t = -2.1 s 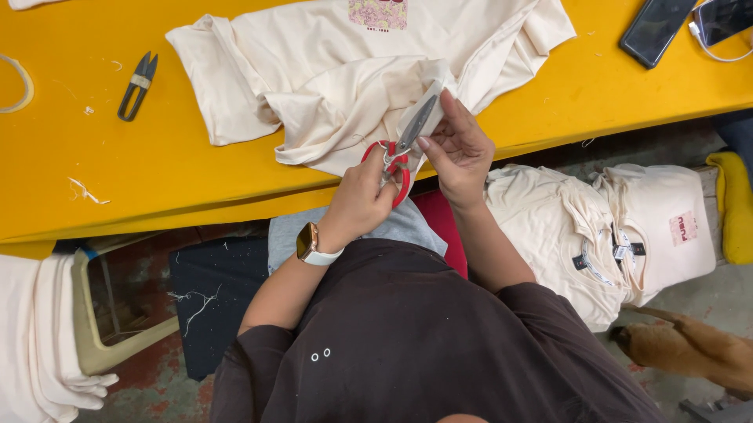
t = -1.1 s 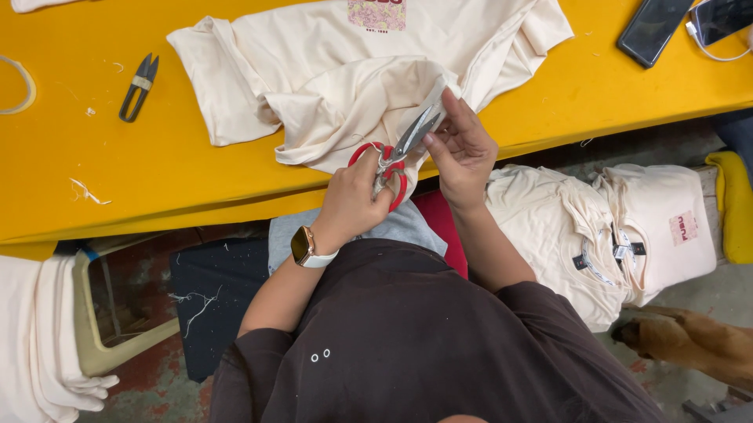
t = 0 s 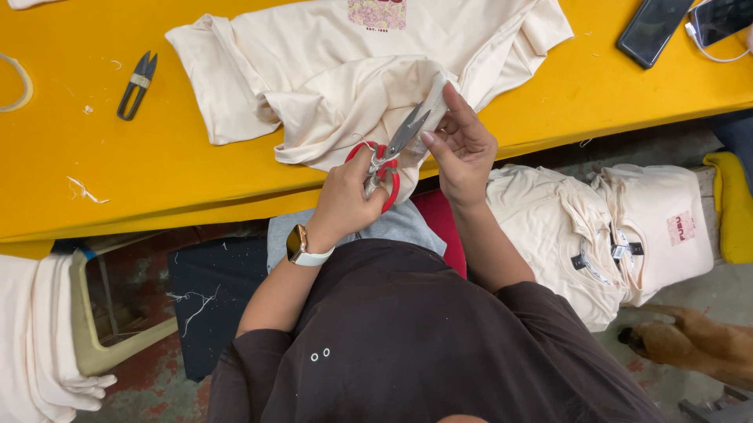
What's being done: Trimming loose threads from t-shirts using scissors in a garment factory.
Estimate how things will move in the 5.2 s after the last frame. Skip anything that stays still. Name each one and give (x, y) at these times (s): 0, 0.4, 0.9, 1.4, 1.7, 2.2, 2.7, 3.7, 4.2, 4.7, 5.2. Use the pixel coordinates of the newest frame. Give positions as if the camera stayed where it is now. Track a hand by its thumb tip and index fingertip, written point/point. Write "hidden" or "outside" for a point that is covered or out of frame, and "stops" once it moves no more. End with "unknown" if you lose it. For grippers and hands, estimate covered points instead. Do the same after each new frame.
red-handled scissors: (389, 152) (397, 150) (284, 129) (263, 145) (259, 149) (312, 134) (369, 117) (334, 156) (360, 171) (366, 169) (366, 167)
cream t-shirt with pink logo: (365, 72) (364, 72) (375, 86) (370, 103) (365, 106) (379, 92) (382, 50) (371, 68) stops
left hand: (383, 189)/(381, 169) (386, 188)/(386, 171) (309, 156)/(273, 104) (272, 167)/(263, 156) (271, 172)/(259, 164) (218, 78)/(204, 74) (376, 151)/(366, 125) (342, 185)/(334, 166) (351, 204)/(344, 189) (358, 204)/(355, 180) (358, 201)/(357, 179)
right hand: (424, 133)/(453, 90) (424, 135)/(453, 91) (516, 103)/(524, 80) (574, 122)/(573, 124) (559, 133)/(546, 126) (562, 133)/(561, 128) (390, 152)/(405, 151) (372, 146)/(389, 96) (388, 146)/(407, 99) (384, 148)/(409, 99) (392, 142)/(412, 103)

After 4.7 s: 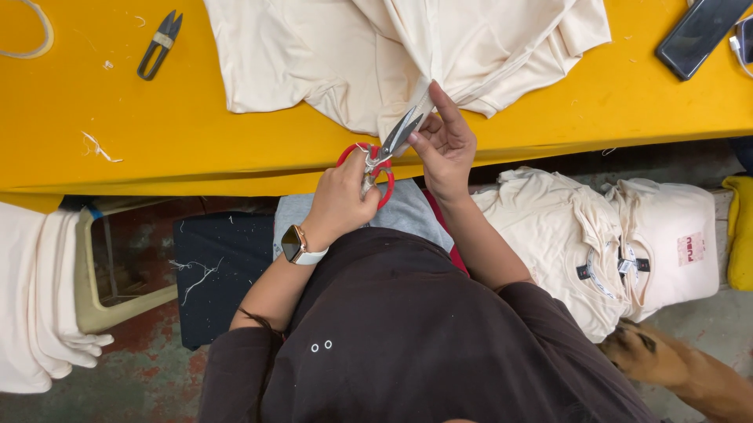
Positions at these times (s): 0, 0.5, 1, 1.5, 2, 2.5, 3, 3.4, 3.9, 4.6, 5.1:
red-handled scissors: (382, 154) (383, 152) (389, 150) (391, 150) (387, 148) (388, 147) (390, 146) (393, 143) (391, 140) (354, 115) (356, 194)
left hand: (371, 189)/(371, 165) (371, 186)/(372, 164) (374, 185)/(376, 165) (378, 185)/(380, 165) (375, 183)/(376, 161) (377, 182)/(378, 160) (378, 181)/(381, 159) (380, 179)/(385, 156) (380, 177)/(382, 155) (380, 140)/(361, 122) (382, 217)/(373, 191)
right hand: (404, 134)/(437, 85) (413, 129)/(439, 91) (420, 128)/(438, 96) (413, 132)/(440, 89) (415, 127)/(439, 87) (411, 130)/(438, 88) (421, 122)/(440, 92) (414, 131)/(442, 88) (409, 132)/(438, 85) (392, 146)/(396, 107) outside

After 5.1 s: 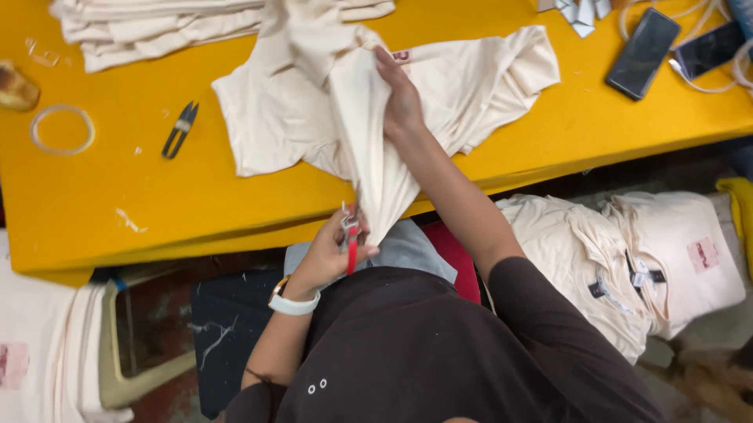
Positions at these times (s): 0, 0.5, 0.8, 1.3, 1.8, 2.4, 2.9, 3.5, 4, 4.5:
red-handled scissors: (351, 233) (279, 192) (344, 204) (349, 208) (350, 210) (366, 217) (367, 215) (372, 203) (398, 202) (402, 197)
cream t-shirt with pink logo: (371, 103) (415, 106) (393, 113) (380, 123) (370, 149) (375, 148) (375, 151) (379, 150) (376, 143) (373, 143)
left hand: (377, 251)/(366, 228) (314, 222)/(304, 201) (365, 224)/(352, 213) (372, 224)/(359, 209) (376, 229)/(364, 220) (382, 240)/(373, 230) (387, 241)/(374, 231) (377, 224)/(375, 209) (394, 220)/(385, 214) (390, 224)/(387, 214)
right hand: (379, 65)/(376, 48) (515, 36)/outside (455, 39)/(465, 18) (447, 96)/(463, 72) (402, 184)/(411, 174) (415, 159)/(427, 130) (424, 164)/(439, 131) (426, 178)/(441, 151) (429, 178)/(446, 147) (427, 178)/(450, 144)

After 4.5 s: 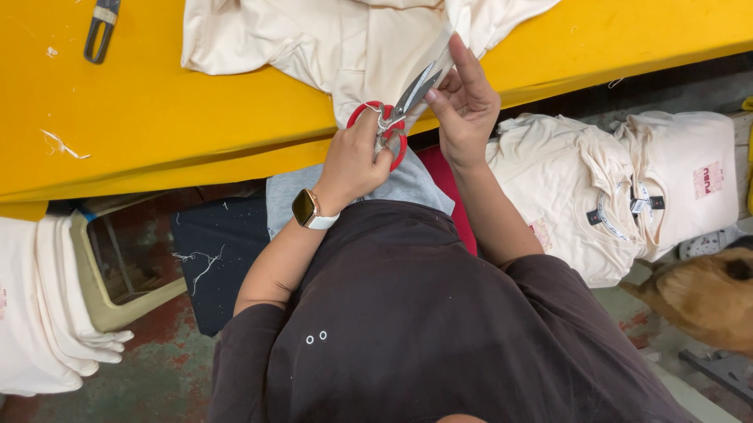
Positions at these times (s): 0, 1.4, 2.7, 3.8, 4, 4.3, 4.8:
red-handled scissors: (395, 115) (388, 96) (327, 75) (380, 111) (373, 104) (378, 101) (392, 91)
cream t-shirt with pink logo: (359, 41) outside outside (379, 3) stops
left hand: (380, 148)/(377, 136) (383, 127)/(384, 105) (346, 106)/(337, 82) (373, 137)/(367, 132) (371, 128)/(360, 124) (378, 129)/(364, 123) (385, 123)/(373, 113)
right hand: (426, 90)/(457, 42) (417, 70)/(441, 22) (440, 68)/(459, 21) (430, 51)/outside (434, 57)/outside (436, 56)/outside (429, 62)/outside

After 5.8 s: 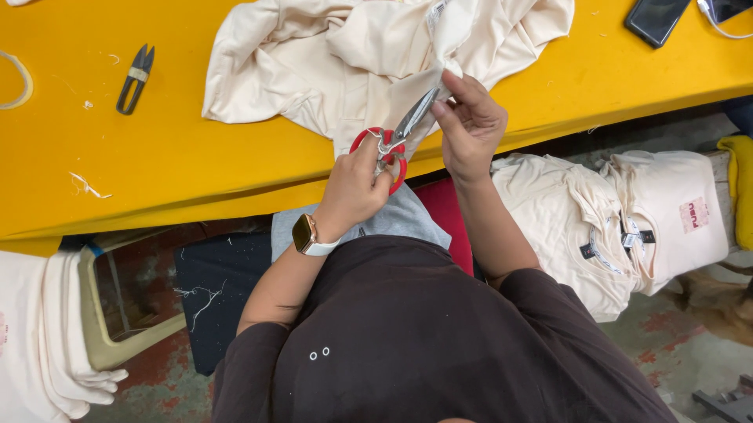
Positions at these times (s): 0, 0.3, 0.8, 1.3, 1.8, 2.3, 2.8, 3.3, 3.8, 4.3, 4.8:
red-handled scissors: (395, 137) (402, 135) (401, 138) (400, 133) (397, 127) (364, 142) (365, 153) (380, 148) (390, 143) stops
left hand: (389, 165)/(379, 163) (397, 162)/(388, 154) (398, 165)/(392, 153) (392, 166)/(388, 156) (389, 161)/(396, 141) (381, 162)/(371, 143) (373, 173)/(367, 160) (378, 171)/(369, 162) (387, 168)/(378, 161) (388, 174)/(385, 155) (385, 175)/(385, 156)
right hand: (434, 105)/(451, 77) (429, 114)/(453, 69) (429, 116)/(449, 75) (423, 118)/(449, 71) (415, 120)/(445, 72) (428, 104)/(438, 56) (403, 115)/(423, 75) (416, 121)/(434, 81) (417, 124)/(436, 83) (416, 124)/(439, 82) (425, 119)/(446, 81)

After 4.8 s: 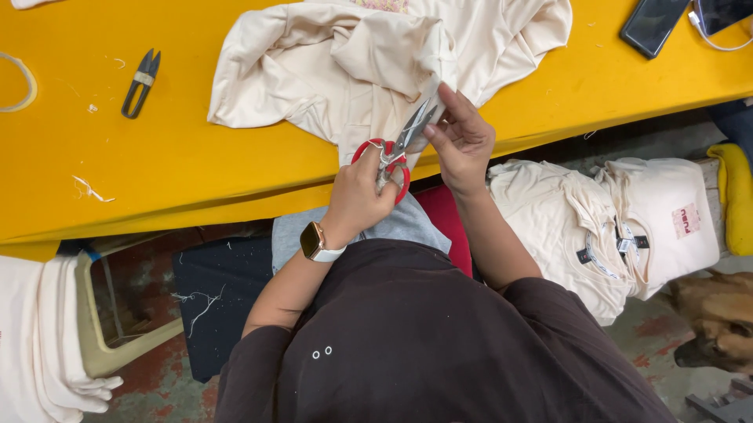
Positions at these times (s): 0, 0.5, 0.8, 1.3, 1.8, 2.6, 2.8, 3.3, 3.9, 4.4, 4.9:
red-handled scissors: (398, 149) (399, 149) (402, 141) (401, 143) (402, 142) (402, 132) (401, 132) (400, 137) (169, 135) (112, 158) (112, 158)
cream t-shirt with pink logo: (382, 71) (382, 71) (380, 71) (380, 71) (380, 72) (378, 72) (378, 72) (380, 73) (403, 90) (421, 98) (335, 46)
left hand: (388, 180)/(388, 162) (390, 180)/(394, 160) (399, 172)/(396, 154) (402, 167)/(394, 159) (397, 170)/(395, 161) (397, 169)/(401, 141) (395, 169)/(403, 143) (399, 171)/(401, 143) (178, 141)/(164, 138) (356, 155)/(345, 145) (126, 38)/(132, 21)
right hand: (428, 126)/(449, 89) (435, 122)/(451, 94) (424, 128)/(451, 84) (418, 135)/(446, 83) (414, 140)/(443, 89) (417, 142)/(442, 99) (418, 138)/(441, 98) (418, 142)/(440, 102) (578, 81)/(608, 56) (611, 78)/(605, 78) unknown

